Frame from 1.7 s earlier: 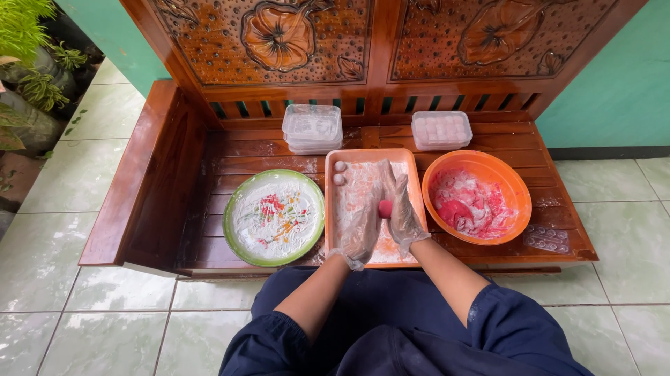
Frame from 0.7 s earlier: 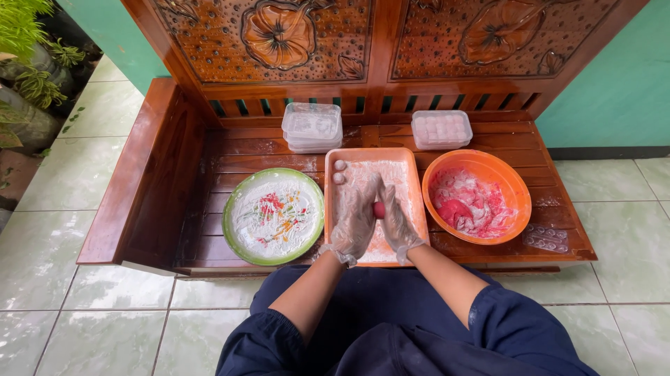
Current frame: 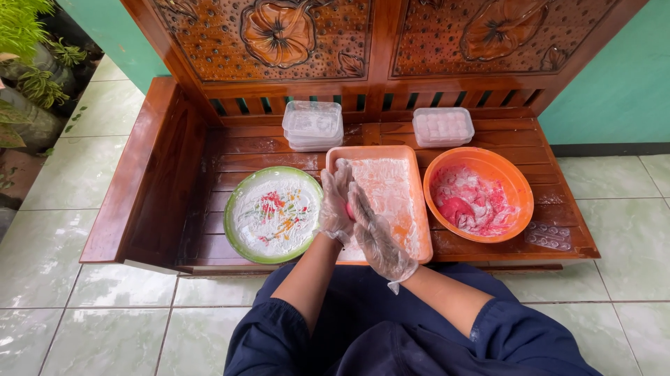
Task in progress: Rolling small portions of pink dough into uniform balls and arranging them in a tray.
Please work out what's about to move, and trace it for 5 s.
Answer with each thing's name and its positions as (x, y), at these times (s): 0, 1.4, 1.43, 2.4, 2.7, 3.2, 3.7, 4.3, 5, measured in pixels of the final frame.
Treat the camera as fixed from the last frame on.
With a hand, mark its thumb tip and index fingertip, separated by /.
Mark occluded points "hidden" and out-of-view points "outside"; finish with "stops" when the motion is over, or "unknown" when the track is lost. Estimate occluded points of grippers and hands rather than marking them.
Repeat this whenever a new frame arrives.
pink dough ball: (350, 210) hidden hidden (350, 206) (346, 205) (346, 227) hidden hidden hidden
left hand: (324, 172)/(344, 161) (381, 188)/(381, 204) (380, 190)/(377, 201) (300, 182)/(290, 172) (300, 170)/(298, 169) (302, 163)/(306, 164) (302, 168)/(298, 167) stops
right hand: (351, 221)/(350, 189) (374, 188)/(371, 188) (376, 184)/(372, 187) (344, 214)/(342, 200) (344, 205)/(342, 195) (351, 227)/(349, 222) (342, 248)/(337, 250) (339, 210)/(332, 196) (351, 210)/(341, 208)

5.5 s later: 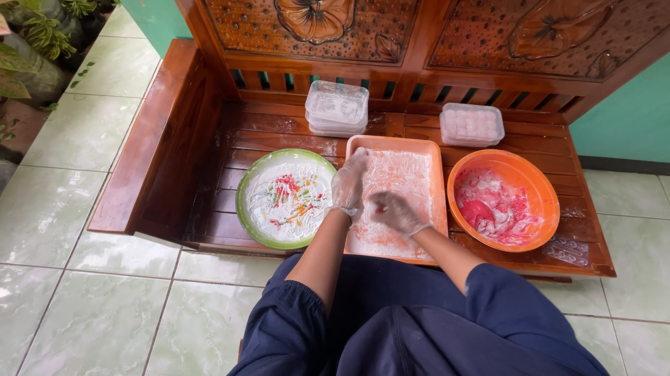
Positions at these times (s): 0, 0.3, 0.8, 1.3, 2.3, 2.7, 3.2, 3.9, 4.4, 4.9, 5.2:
pink dough ball: (379, 208) (403, 191) (405, 186) (402, 195) (409, 195) (411, 199) (416, 183) (413, 174) (405, 170) (409, 171) (413, 175)
left hand: (362, 152)/(365, 155) (405, 180)/(404, 176) (418, 185)/(416, 177) (412, 196)/(408, 188) (413, 196)/(413, 193) (417, 199)/(415, 196) (410, 176)/(413, 175) (413, 176)/(413, 162) (410, 168)/(403, 159) (419, 173)/(413, 161) (417, 178)/(418, 162)
right hand: (368, 220)/(367, 203) (387, 200)/(392, 174) (405, 195)/(407, 180) (408, 199)/(409, 190) (426, 190)/(427, 184) (449, 179)/(448, 174) (476, 213)/(476, 212) (428, 172)/(425, 168) (413, 184)/(415, 158) (415, 174)/(429, 151) (407, 182)/(416, 162)

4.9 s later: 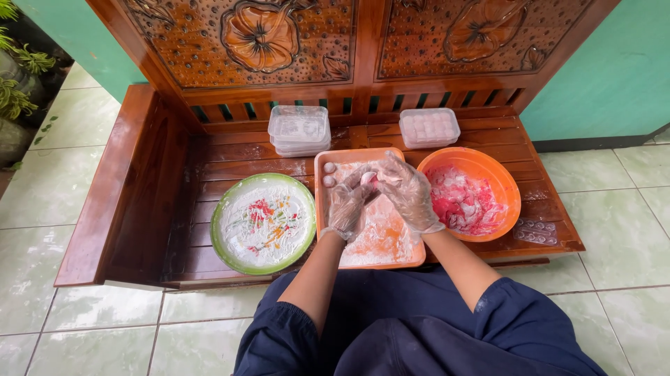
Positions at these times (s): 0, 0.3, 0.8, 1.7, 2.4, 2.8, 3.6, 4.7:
pink dough ball: (368, 179) (374, 182) (375, 181) (372, 189) (371, 187) hidden hidden (363, 196)
left hand: (377, 180)/(371, 169) (376, 184)/(376, 169) (383, 181)/(380, 165) (356, 175)/(358, 160) (378, 183)/(363, 159) (368, 177)/(373, 168) (367, 177)/(367, 160) (361, 183)/(367, 171)
right hand: (375, 181)/(384, 157) (369, 189)/(375, 169) (378, 182)/(381, 173) (367, 188)/(369, 181) (373, 191)/(373, 182) (366, 190)/(366, 182) (369, 193)/(367, 176) (367, 185)/(366, 184)

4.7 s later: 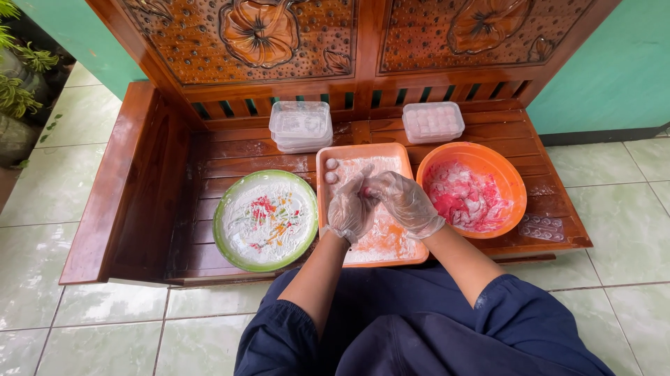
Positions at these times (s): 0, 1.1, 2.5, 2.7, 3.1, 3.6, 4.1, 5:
pink dough ball: (365, 192) hidden hidden hidden hidden (377, 204) (371, 205) (361, 208)
left hand: (364, 178)/(370, 167) (352, 170)/(370, 169) (384, 177)/(395, 179) (376, 185)/(374, 171) (357, 190)/(336, 158) (369, 196)/(363, 175) (346, 187)/(344, 168) (333, 168)/(339, 151)
right hand: (370, 181)/(368, 180) (355, 198)/(357, 195) (386, 162)/(378, 147) (385, 161)/(369, 146) (352, 183)/(346, 165) (393, 165)/(366, 149) (344, 179)/(340, 154) (351, 178)/(347, 164)

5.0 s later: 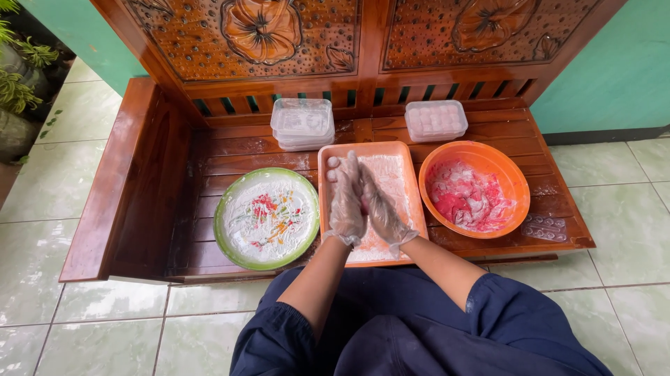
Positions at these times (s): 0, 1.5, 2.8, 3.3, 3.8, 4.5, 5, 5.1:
pink dough ball: (363, 206) (375, 205) (356, 203) (377, 203) (360, 201) (372, 200) (380, 200) (382, 199)
left hand: (336, 166)/(342, 148) (384, 197)/(374, 179) (353, 186)/(349, 159) (352, 193)/(358, 166) (322, 174)/(341, 158) (360, 169)/(362, 157) (357, 164)/(354, 156) (355, 167)/(358, 157)
right hand: (354, 176)/(350, 161) (389, 171)/(362, 151) (347, 186)/(353, 167) (391, 163)/(372, 144) (350, 190)/(352, 163) (377, 190)/(360, 163) (380, 162)/(372, 152) (386, 163)/(372, 150)

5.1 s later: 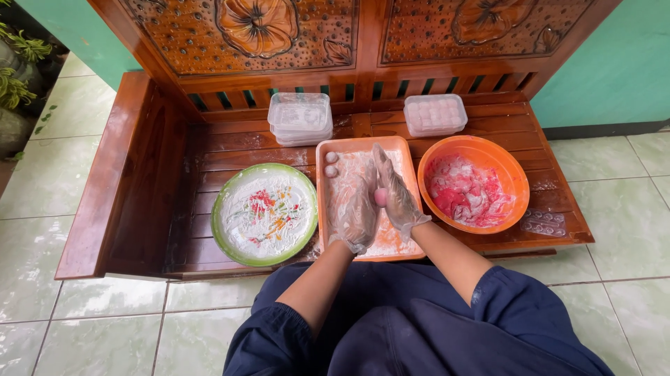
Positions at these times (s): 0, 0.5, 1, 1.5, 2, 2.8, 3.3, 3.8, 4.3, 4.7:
pink dough ball: (381, 196) (356, 201) (374, 199) (368, 184) (373, 186) (366, 186) (372, 189) (363, 189) (371, 187) (378, 189)
left hand: (354, 165)/(356, 154) (355, 194)/(352, 168) (351, 171)/(380, 166) (348, 167)/(367, 164) (367, 184)/(376, 188) (367, 183)/(372, 176) (376, 196)/(367, 164) (366, 186)/(365, 179) (368, 185)/(376, 175) (377, 193)/(372, 168)
right hand: (385, 160)/(371, 147) (359, 185)/(349, 168) (375, 161)/(374, 147) (364, 198)/(362, 169) (370, 186)/(365, 175) (366, 186)/(371, 167) (365, 189)/(368, 181) (361, 205)/(362, 182) (365, 190)/(364, 181) (374, 192)/(373, 181)

